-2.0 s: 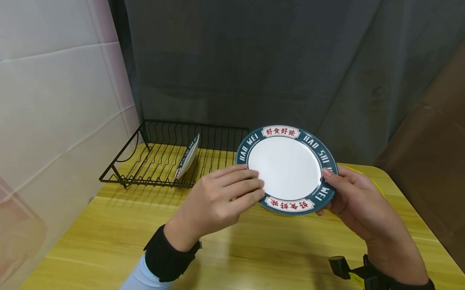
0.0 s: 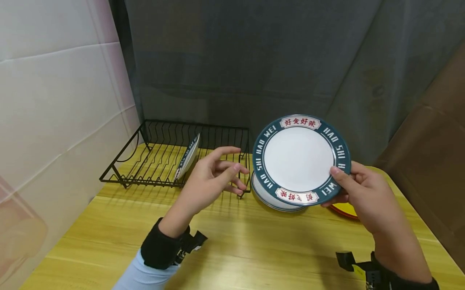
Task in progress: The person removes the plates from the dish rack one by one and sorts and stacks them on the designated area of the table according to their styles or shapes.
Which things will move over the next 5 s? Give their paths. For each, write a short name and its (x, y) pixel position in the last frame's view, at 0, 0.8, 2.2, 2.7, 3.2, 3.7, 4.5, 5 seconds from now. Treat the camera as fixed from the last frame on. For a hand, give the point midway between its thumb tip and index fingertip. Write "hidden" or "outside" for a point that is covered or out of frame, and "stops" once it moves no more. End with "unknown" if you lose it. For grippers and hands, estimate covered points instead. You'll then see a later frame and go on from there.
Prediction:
white plate with teal lettered rim: (301, 160) (324, 182) (282, 185) stops
left hand: (247, 159) (242, 156) (243, 158) (243, 160) (237, 159) (234, 158) (212, 145) (195, 155)
right hand: (335, 167) (353, 184) (339, 173) (346, 172) (345, 172) (342, 174) (338, 178) (332, 181)

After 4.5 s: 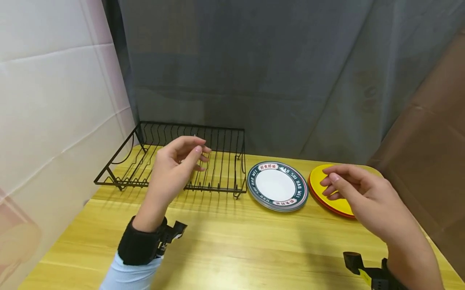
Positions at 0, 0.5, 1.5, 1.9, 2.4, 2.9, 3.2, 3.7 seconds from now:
white plate with teal lettered rim: (187, 153) (187, 153) (184, 152) (183, 151) (183, 143) (196, 134) (204, 128) (235, 137)
left hand: (208, 147) (191, 156) (182, 165) (182, 162) (183, 153) (190, 149) (194, 145) (210, 149)
right hand: (332, 177) (326, 181) (319, 181) (319, 182) (319, 182) (318, 181) (321, 180) (322, 173)

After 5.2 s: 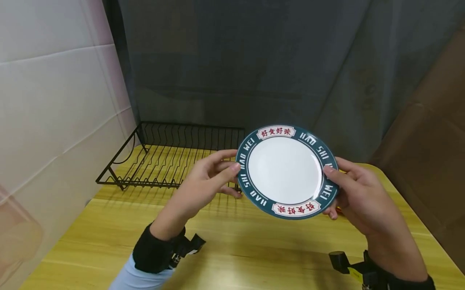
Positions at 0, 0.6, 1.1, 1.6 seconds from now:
right hand: (327, 166) (320, 170) stops

